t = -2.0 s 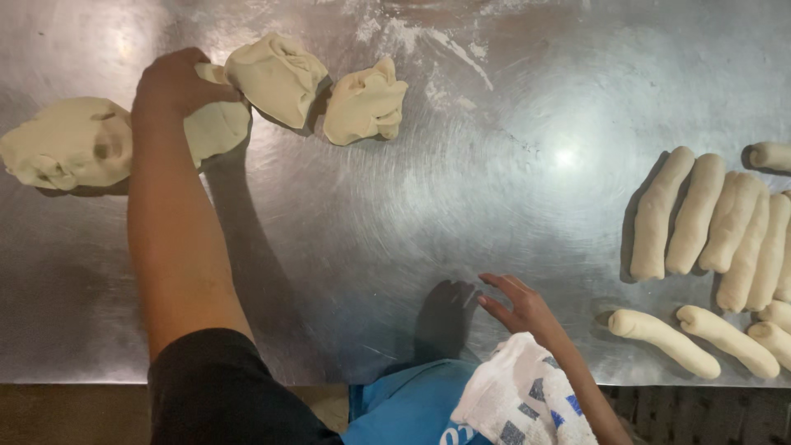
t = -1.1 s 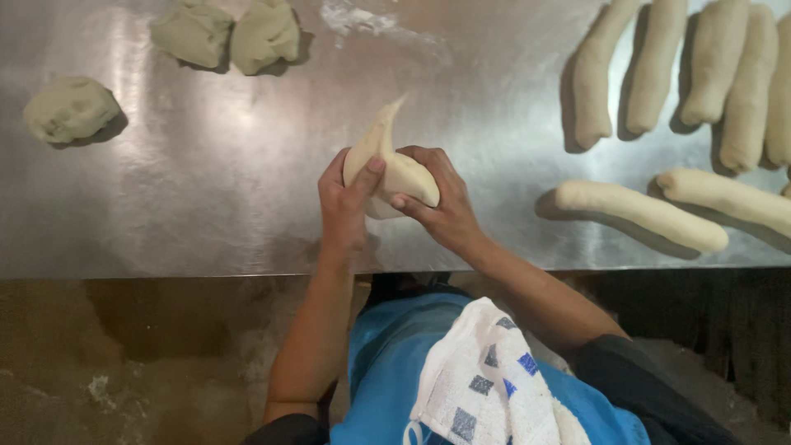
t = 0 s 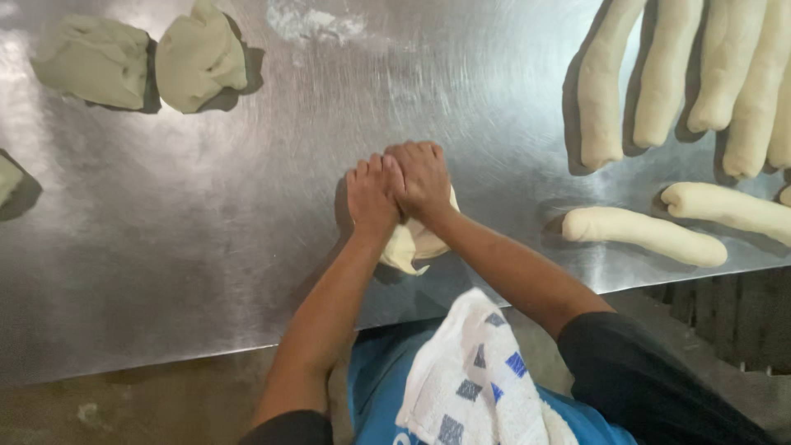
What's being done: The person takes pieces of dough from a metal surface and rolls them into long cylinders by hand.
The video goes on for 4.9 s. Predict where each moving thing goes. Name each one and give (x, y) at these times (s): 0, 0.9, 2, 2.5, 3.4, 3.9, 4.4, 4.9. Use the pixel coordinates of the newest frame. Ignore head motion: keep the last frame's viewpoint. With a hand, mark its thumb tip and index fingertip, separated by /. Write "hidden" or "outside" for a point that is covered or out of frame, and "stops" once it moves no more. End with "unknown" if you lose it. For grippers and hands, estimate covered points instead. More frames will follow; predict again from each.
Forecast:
piece of pale dough: (408, 225) (388, 211) (395, 208) (401, 220) (415, 195) (402, 133) (414, 206) (430, 178)
left hand: (397, 188)/(387, 157) (394, 158)/(385, 141) (400, 193)/(392, 186) (402, 202)/(394, 184) (408, 191)/(399, 163) (394, 101)/(373, 68) (356, 218)/(365, 183) (413, 176)/(389, 149)
right hand: (392, 156)/(392, 148) (379, 140)/(384, 138) (388, 202)/(394, 176) (392, 201)/(403, 184) (409, 190)/(417, 151) (389, 77)/(398, 48) (469, 195)/(448, 175) (433, 155)/(453, 118)

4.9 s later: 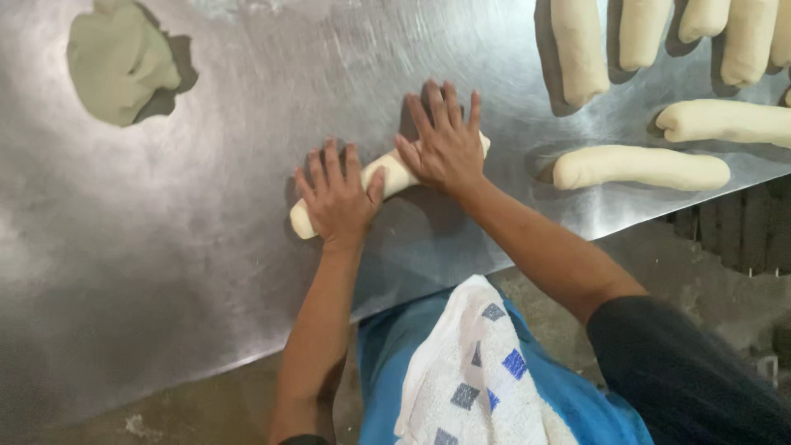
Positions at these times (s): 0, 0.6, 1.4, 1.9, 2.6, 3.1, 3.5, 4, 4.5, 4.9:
piece of pale dough: (391, 176) (406, 214) (477, 137) (468, 78) stops
piece of pale dough: (120, 63) (120, 63) (120, 63) (161, 64) (348, 172) (311, 221) (333, 180) (397, 225) (370, 200) (348, 174)
left hand: (379, 169)/(347, 144) (382, 223)/(361, 194) (411, 115)/(384, 14) (129, 54)/(76, 42) (277, 293)/(233, 223) (248, 179)/(272, 199) (267, 256)/(249, 242) (361, 200)/(350, 177) (355, 179)/(340, 158) (326, 145)/(317, 132)
right hand: (398, 142)/(413, 95) (406, 183)/(416, 136) (478, 205)/(515, 160) (447, 241)/(451, 218) (348, 262)/(353, 205) (298, 354)/(310, 323) (390, 216)/(374, 179) (342, 194)/(339, 178) (327, 174)/(332, 165) (305, 144)/(315, 130)

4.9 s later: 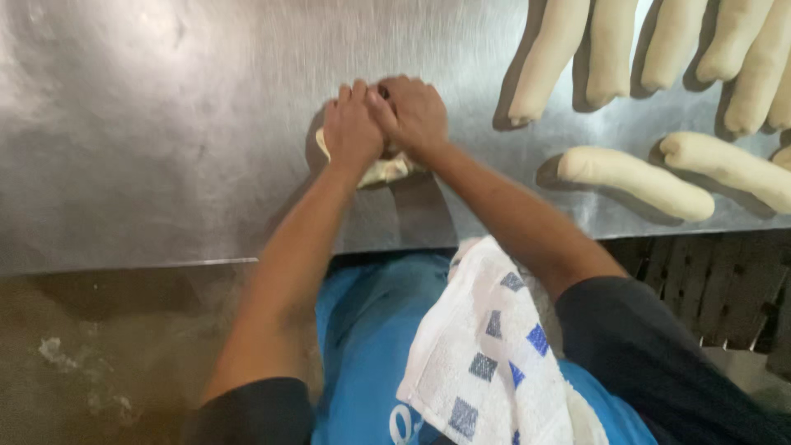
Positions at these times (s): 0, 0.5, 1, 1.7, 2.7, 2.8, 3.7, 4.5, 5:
piece of pale dough: (377, 148) (387, 155) (403, 168) (406, 185) (412, 184) (413, 173) (401, 189) (422, 156) (443, 109)
left hand: (382, 107)/(376, 94) (386, 139)/(379, 129) (402, 170)/(392, 143) (407, 192)/(402, 164) (409, 178)/(400, 149) (409, 162)/(399, 135) (364, 207)/(364, 174) (418, 137)/(387, 109) (422, 95)/(384, 46)
right hand: (375, 95)/(381, 88) (381, 135)/(384, 113) (385, 159)/(393, 138) (385, 189)/(392, 156) (399, 175)/(396, 143) (401, 156)/(397, 127) (439, 217)/(416, 160) (435, 141)/(457, 92) (473, 62)/(495, 26)

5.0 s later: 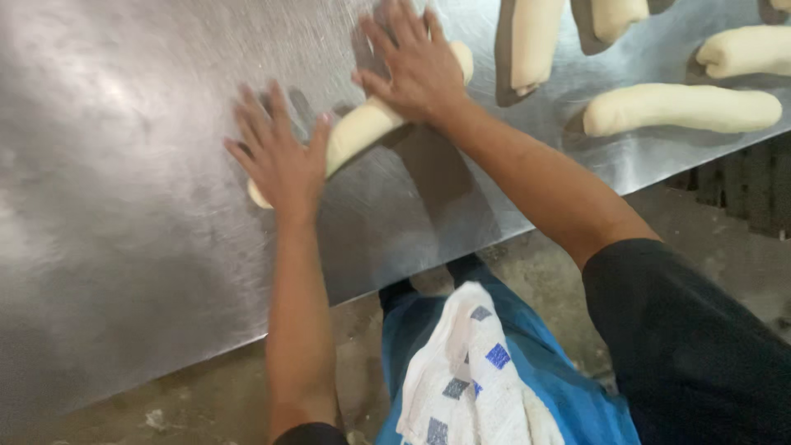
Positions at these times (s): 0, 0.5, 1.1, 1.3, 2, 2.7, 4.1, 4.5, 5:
piece of pale dough: (360, 126) (341, 231) (459, 192) (542, 196) stops
piece of pale dough: outside outside outside outside (152, 245) (242, 247) (376, 197) (366, 221) (359, 183)
left hand: (323, 125)/(267, 92) (296, 270)/(278, 240) (232, 208)/(179, 178) (39, 218)/outside (21, 364)/outside (203, 215)/(161, 194) (369, 165)/(358, 136) (373, 207)/(362, 186) (363, 189)/(353, 171)
right hand: (363, 73)/(376, 26) (401, 268)/(392, 235) (430, 275)/(441, 236) (399, 283)/(403, 252) (290, 317)/(268, 263) (293, 418)/(291, 374) (353, 151)/(361, 134) (350, 207)/(363, 185) (338, 175)/(357, 172)

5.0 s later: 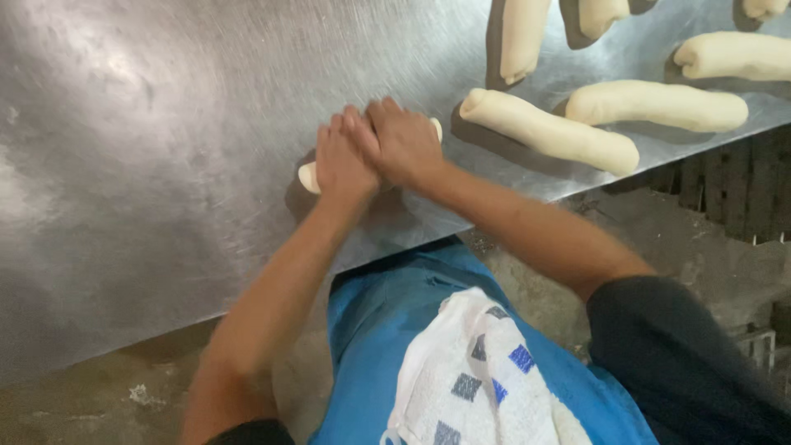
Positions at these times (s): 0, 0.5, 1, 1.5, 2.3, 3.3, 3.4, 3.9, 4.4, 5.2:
piece of pale dough: (371, 155) (371, 172) (406, 236) (438, 287) (457, 224) (384, 203) (390, 199) (383, 168) (361, 157) (363, 194)
left hand: (378, 152)/(369, 133) (372, 153)/(368, 137) (397, 208)/(383, 176) (425, 274)/(414, 247) (418, 224)/(412, 190) (354, 196)/(320, 171) (346, 174)/(317, 147) (338, 173)/(319, 143) (322, 149)/(290, 113) (326, 204)/(290, 183)
right hand: (354, 132)/(373, 133) (355, 147)/(357, 134) (386, 211)/(386, 182) (412, 291)/(415, 250) (452, 238)/(458, 190) (386, 200)/(403, 146) (391, 173)/(407, 119) (396, 159)/(400, 112) (379, 152)/(387, 97) (413, 163)/(429, 142)

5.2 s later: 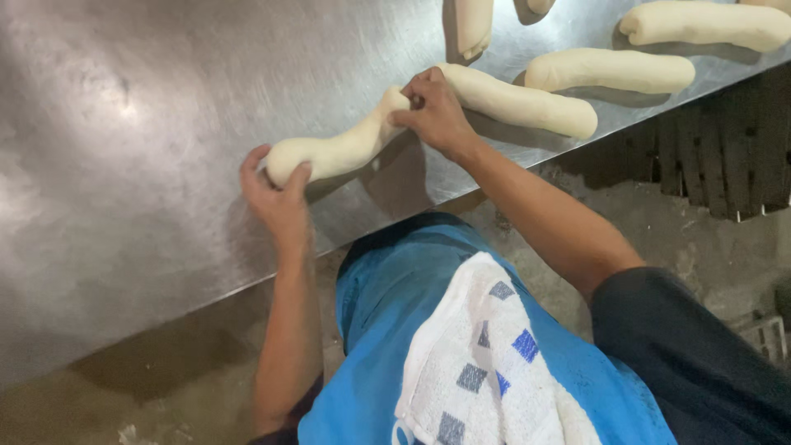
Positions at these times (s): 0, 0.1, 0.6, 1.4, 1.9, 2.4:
piece of pale dough: (342, 150) (344, 151) (378, 203) (470, 247) (510, 211) (563, 163)
left hand: (307, 167)/(268, 149) (297, 181)/(254, 164) (350, 237)/(345, 196) (430, 268)/(438, 220) (472, 223)/(480, 183) (525, 173)/(541, 131)
right hand: (392, 121)/(407, 99) (416, 134)/(428, 118) (422, 202)/(406, 168) (518, 276)/(525, 239) (536, 265)/(545, 233) (588, 201)/(602, 170)

